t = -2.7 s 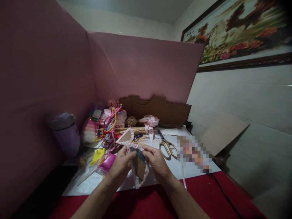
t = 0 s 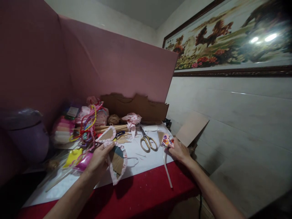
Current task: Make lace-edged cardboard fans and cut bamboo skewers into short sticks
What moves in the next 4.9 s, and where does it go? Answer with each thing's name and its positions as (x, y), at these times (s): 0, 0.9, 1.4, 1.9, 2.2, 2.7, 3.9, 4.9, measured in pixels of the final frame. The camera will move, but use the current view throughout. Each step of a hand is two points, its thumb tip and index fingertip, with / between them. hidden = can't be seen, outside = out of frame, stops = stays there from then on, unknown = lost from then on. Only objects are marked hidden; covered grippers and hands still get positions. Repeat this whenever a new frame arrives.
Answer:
lace-edged cardboard fan with dark patch: (118, 162) (121, 168) (121, 168) (121, 169) (122, 169) (122, 167) stops
floral hot glue gun: (168, 142) (137, 154) (136, 153) (136, 154) (137, 155) (147, 152) (140, 156) (141, 156)
left hand: (116, 145)/(117, 142) (120, 146)/(124, 148) (120, 146)/(125, 148) (121, 146)/(123, 150) stops
right hand: (170, 145)/(171, 141) (136, 152)/(130, 161) (135, 151)/(130, 161) (136, 150)/(132, 163) (136, 152)/(132, 166) (145, 152)/(140, 162) (138, 155)/(136, 166) (138, 156)/(136, 167)

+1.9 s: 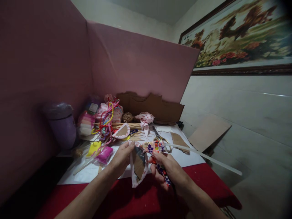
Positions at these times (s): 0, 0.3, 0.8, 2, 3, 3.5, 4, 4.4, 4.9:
floral hot glue gun: (156, 151) (157, 153) (168, 151) (160, 154) (161, 155) (165, 154) (162, 159) stops
left hand: (139, 142)/(140, 146) (138, 142)/(140, 145) (136, 143)/(139, 144) (138, 141)/(138, 144) (138, 141)/(138, 144) (137, 140)/(137, 142) stops
right hand: (154, 148)/(149, 161) (154, 150)/(150, 164) (165, 151)/(158, 160) (157, 153)/(153, 163) (156, 154)/(153, 165) (163, 154)/(157, 163) (160, 159)/(154, 169) stops

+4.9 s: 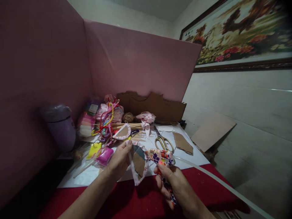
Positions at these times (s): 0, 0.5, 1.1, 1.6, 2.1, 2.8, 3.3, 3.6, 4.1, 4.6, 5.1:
lace-edged cardboard fan with dark patch: (139, 162) (138, 161) (138, 159) (137, 159) (138, 159) (138, 159) (138, 160) (139, 160) (138, 160) (136, 161) (132, 161)
floral hot glue gun: (162, 161) (159, 163) (150, 169) (150, 168) (151, 168) (151, 168) (161, 170) (180, 144) (185, 146) (189, 152) (189, 152)
right hand: (159, 162)/(153, 171) (156, 172)/(158, 177) (161, 177)/(157, 175) (159, 177)/(155, 172) (158, 175)/(157, 176) (158, 176)/(157, 177) (164, 178)/(161, 171) (183, 151)/(182, 145) (188, 149)/(188, 147) (146, 142)/(141, 151) (138, 147)/(140, 156)

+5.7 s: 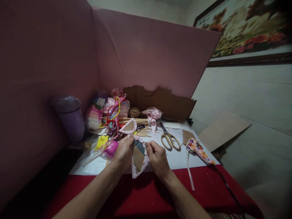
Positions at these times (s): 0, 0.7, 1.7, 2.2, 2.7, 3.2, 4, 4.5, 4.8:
lace-edged cardboard fan with dark patch: (139, 156) (141, 160) (141, 160) (141, 161) (140, 162) (143, 156) (144, 159) (146, 157) (148, 158)
left hand: (139, 135)/(139, 136) (142, 138)/(142, 142) (142, 138)/(143, 142) (144, 140)/(143, 144) (146, 143)/(143, 143) (134, 132)/(135, 138) (142, 140)/(140, 140) (140, 135)/(143, 139) (142, 138)/(143, 139)
right hand: (146, 143)/(147, 152) (146, 143)/(150, 152) (147, 143)/(150, 152) (146, 144)/(149, 153) (146, 145)/(149, 154) (149, 142)/(151, 151) (147, 144)/(148, 151) (151, 141)/(151, 148) (152, 141)/(151, 147)

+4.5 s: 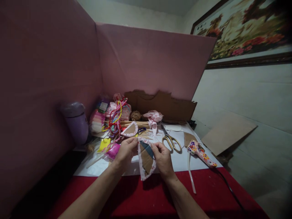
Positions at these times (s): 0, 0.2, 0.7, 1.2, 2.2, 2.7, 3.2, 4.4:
lace-edged cardboard fan with dark patch: (146, 158) (148, 159) (149, 157) (149, 151) (151, 153) (152, 156) (150, 159) (141, 159)
left hand: (140, 137)/(143, 141) (142, 140)/(144, 142) (143, 139)/(144, 143) (145, 144)/(143, 144) (147, 146)/(145, 147) (148, 148)/(146, 150) (147, 145)/(146, 146) (142, 149)/(140, 141)
right hand: (151, 143)/(151, 150) (152, 143)/(152, 149) (154, 142)/(152, 147) (157, 140)/(152, 147) (152, 142)/(155, 150) stops

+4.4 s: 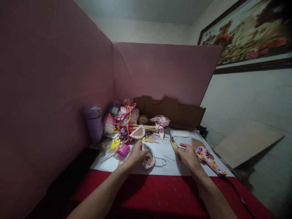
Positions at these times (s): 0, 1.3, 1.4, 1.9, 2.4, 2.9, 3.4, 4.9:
gold-handled scissors: hidden (126, 141) (117, 147) hidden hidden hidden hidden hidden
red and yellow handled scissors: (147, 135) hidden hidden (118, 152) (118, 146) (145, 143) (154, 143) (168, 156)

